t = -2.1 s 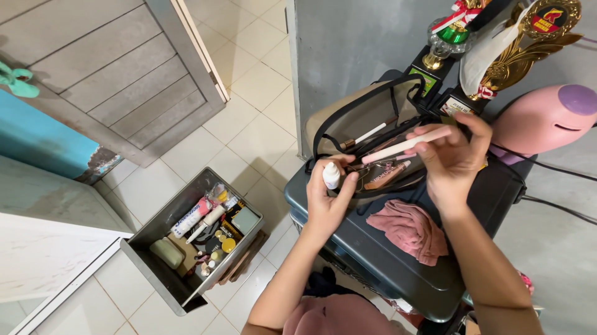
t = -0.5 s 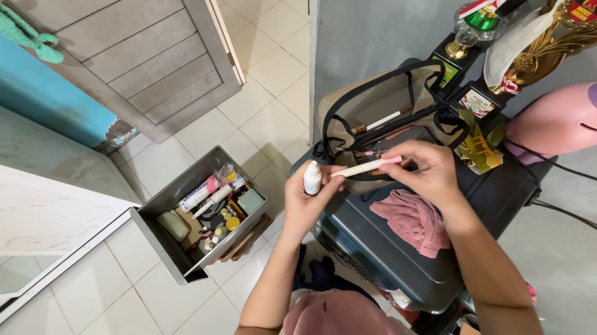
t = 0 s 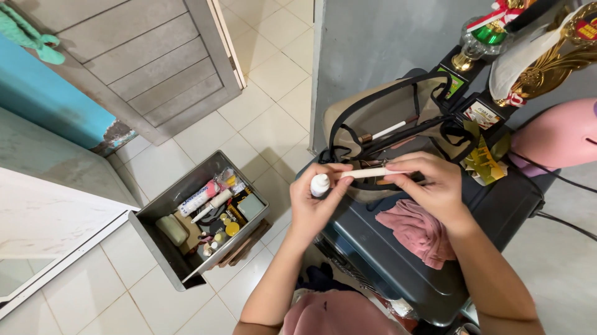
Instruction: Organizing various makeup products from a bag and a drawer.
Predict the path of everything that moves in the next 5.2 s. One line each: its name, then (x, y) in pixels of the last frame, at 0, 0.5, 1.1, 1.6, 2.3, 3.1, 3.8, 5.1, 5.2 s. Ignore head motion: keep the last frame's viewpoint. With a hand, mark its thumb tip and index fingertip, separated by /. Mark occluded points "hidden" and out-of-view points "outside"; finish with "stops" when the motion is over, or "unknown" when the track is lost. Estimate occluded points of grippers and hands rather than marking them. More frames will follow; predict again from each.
pink and white makeup pencil: (375, 172) (386, 179) (384, 182) (382, 170) (383, 168) (382, 167) (373, 175) (388, 197) (391, 198)
small white dropper bottle: (320, 185) (361, 190) (350, 178) (322, 181) (329, 178) (323, 175) (311, 170) (364, 187) (366, 186)
left hand: (351, 178)/(333, 190) (368, 190)/(366, 185) (374, 190)/(364, 192) (354, 182)/(334, 187) (354, 175)/(340, 182) (351, 178)/(333, 181) (352, 173)/(325, 182) (387, 201)/(379, 201) (385, 200)/(380, 200)
right hand: (389, 176)/(387, 168) (393, 181)/(394, 169) (400, 180)/(398, 175) (413, 166)/(413, 156) (413, 165)/(412, 157) (418, 165)/(419, 155) (386, 179)/(389, 171) (396, 175)/(413, 202) (398, 178)/(421, 205)

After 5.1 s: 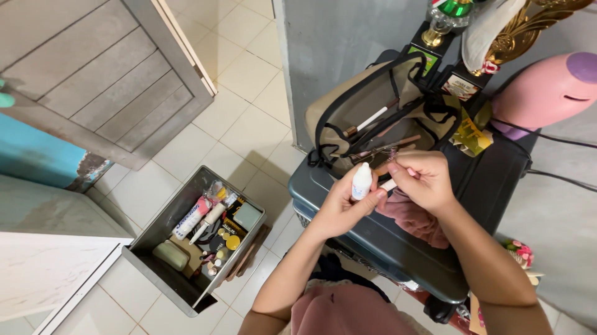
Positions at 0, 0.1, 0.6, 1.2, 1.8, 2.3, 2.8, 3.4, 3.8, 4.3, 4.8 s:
pink and white makeup pencil: (386, 186) (389, 187) (362, 193) (362, 169) (364, 183) (371, 190) (375, 186) (365, 177) (367, 172) (367, 163) (342, 149)
small white dropper bottle: (361, 181) (363, 180) (344, 174) (338, 178) (333, 192) (337, 198) (344, 203) (349, 201) (351, 194) (361, 179) (448, 149)
left hand: (387, 192)/(378, 193) (384, 191)/(379, 191) (357, 195)/(360, 188) (369, 173)/(352, 182) (368, 182)/(352, 197) (369, 189)/(350, 200) (364, 193)/(356, 197) (362, 188)/(355, 193) (355, 174)/(357, 186) (356, 170)/(360, 172) (339, 157)/(338, 131)
right hand: (390, 163)/(411, 186) (393, 165)/(420, 188) (567, 125)/(513, 118) (415, 155)/(415, 141) (411, 190)/(411, 179) (414, 203)/(418, 188) (406, 198)/(410, 183) (383, 177)/(380, 169) (382, 170)/(378, 162) (380, 180)/(386, 140) (471, 141)/(462, 133)

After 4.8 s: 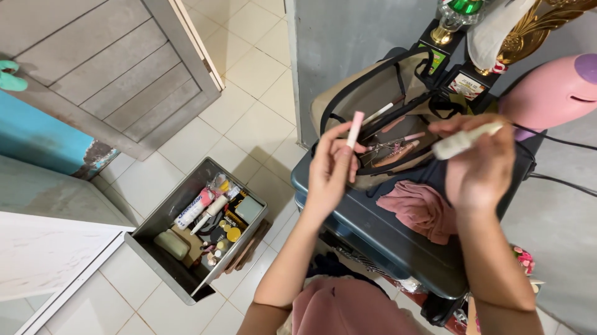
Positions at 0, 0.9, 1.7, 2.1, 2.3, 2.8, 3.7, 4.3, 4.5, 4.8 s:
pink and white makeup pencil: (352, 140) (346, 147) (347, 157) (354, 160) (343, 147) (360, 163) (351, 151) (361, 160) (366, 163) (367, 164)
small white dropper bottle: (459, 142) (443, 182) (406, 188) (409, 185) (411, 183) (415, 179) (422, 176) (427, 174) (423, 170) (422, 176)
pink cloth: (420, 209) (420, 196) (384, 185) (369, 173) (366, 175) (388, 159) (397, 166) (402, 166) (399, 171) (397, 175)
left hand: (349, 148)/(349, 122) (343, 145)/(351, 119) (343, 154)/(356, 126) (348, 155)/(366, 129) (343, 151)/(352, 132) (363, 167)/(371, 152) (347, 160)/(359, 142) (360, 164)/(369, 156) stops
right hand: (483, 134)/(474, 126) (414, 175)/(399, 168) (379, 170)/(372, 162) (365, 186)/(353, 172) (364, 193)/(350, 182) (379, 171)/(374, 155) (396, 156)/(385, 151) (401, 154)/(396, 147) (398, 153)/(389, 146) (397, 158)/(389, 151)

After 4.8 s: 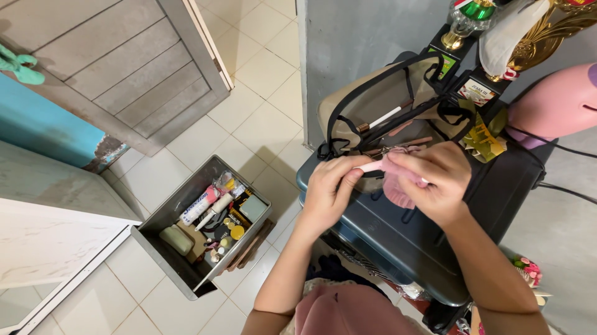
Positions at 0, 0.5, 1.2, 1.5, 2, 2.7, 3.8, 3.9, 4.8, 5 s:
pink and white makeup pencil: (368, 167) (372, 163) (348, 148) (345, 152) (314, 170) (261, 199) (201, 217) (209, 212) (231, 218) (227, 225)
small white dropper bottle: (424, 181) (424, 176) (407, 184) (403, 187) (395, 191) (309, 213) (220, 205) (227, 202) (248, 215) (245, 221)
pink cloth: (398, 180) (401, 177) (362, 188) (362, 189) (411, 222) (371, 211) hidden hidden hidden hidden
left hand: (362, 168)/(375, 158) (362, 172)/(376, 153) (343, 152)/(358, 128) (340, 155)/(353, 130) (308, 172)/(308, 155) (254, 204)/(251, 189) (176, 247)/(169, 239) (183, 253)/(177, 247) (215, 255)/(211, 249) (212, 259)/(207, 253)
right hand: (399, 162)/(391, 156) (399, 156)/(392, 148) (364, 198)/(355, 185) (368, 192)/(357, 184) (388, 210)/(386, 181) (311, 230)/(295, 213) (209, 212)/(207, 208) (216, 208)/(216, 205) (239, 218)/(235, 216) (236, 224)/(232, 221)

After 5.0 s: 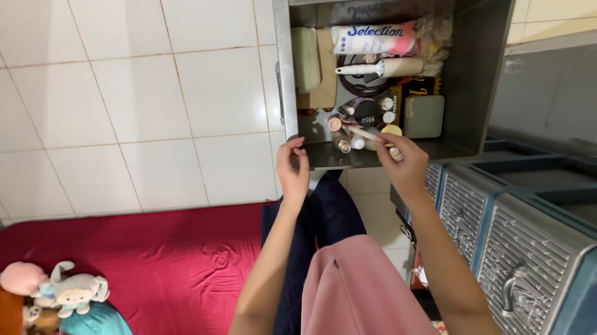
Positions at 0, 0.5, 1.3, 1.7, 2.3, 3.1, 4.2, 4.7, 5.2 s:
pink and white makeup pencil: (365, 134) (361, 137) hidden hidden hidden (327, 114) (343, 122) (307, 118) (311, 124)
small white dropper bottle: (396, 154) (387, 154) (363, 127) (361, 126) (395, 118) (409, 121) (395, 121) (368, 119) hidden
left hand: (303, 151)/(305, 139) (311, 158)/(313, 147) (312, 163)/(315, 154) (311, 163)/(314, 153) (312, 165)/(315, 153) (309, 118)/(313, 116) (342, 123)/(346, 119) (296, 121)/(304, 112) (296, 129)/(303, 120)
right hand: (377, 144)/(378, 136) (370, 142)/(369, 138) (356, 129)/(357, 124) (354, 130)/(357, 123) (394, 121)/(384, 111) (404, 125)/(399, 116) (396, 127)/(402, 118) (365, 121)/(369, 117) (370, 103)/(375, 107)

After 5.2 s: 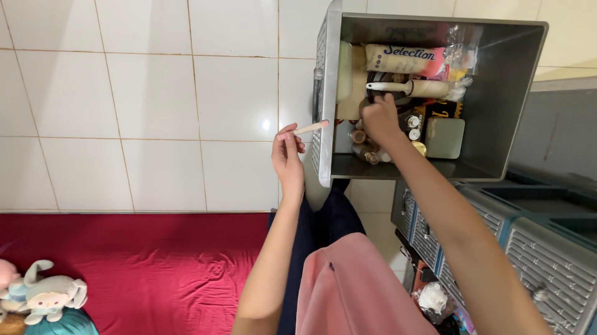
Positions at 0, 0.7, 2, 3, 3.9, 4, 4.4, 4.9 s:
pink and white makeup pencil: (304, 129) (304, 127) outside hidden hidden hidden hidden hidden
left hand: (288, 133)/(296, 125) (287, 131)/(297, 124) (509, 266)/(511, 260) unknown
right hand: (363, 112)/(367, 116) (364, 119)/(365, 121) outside unknown

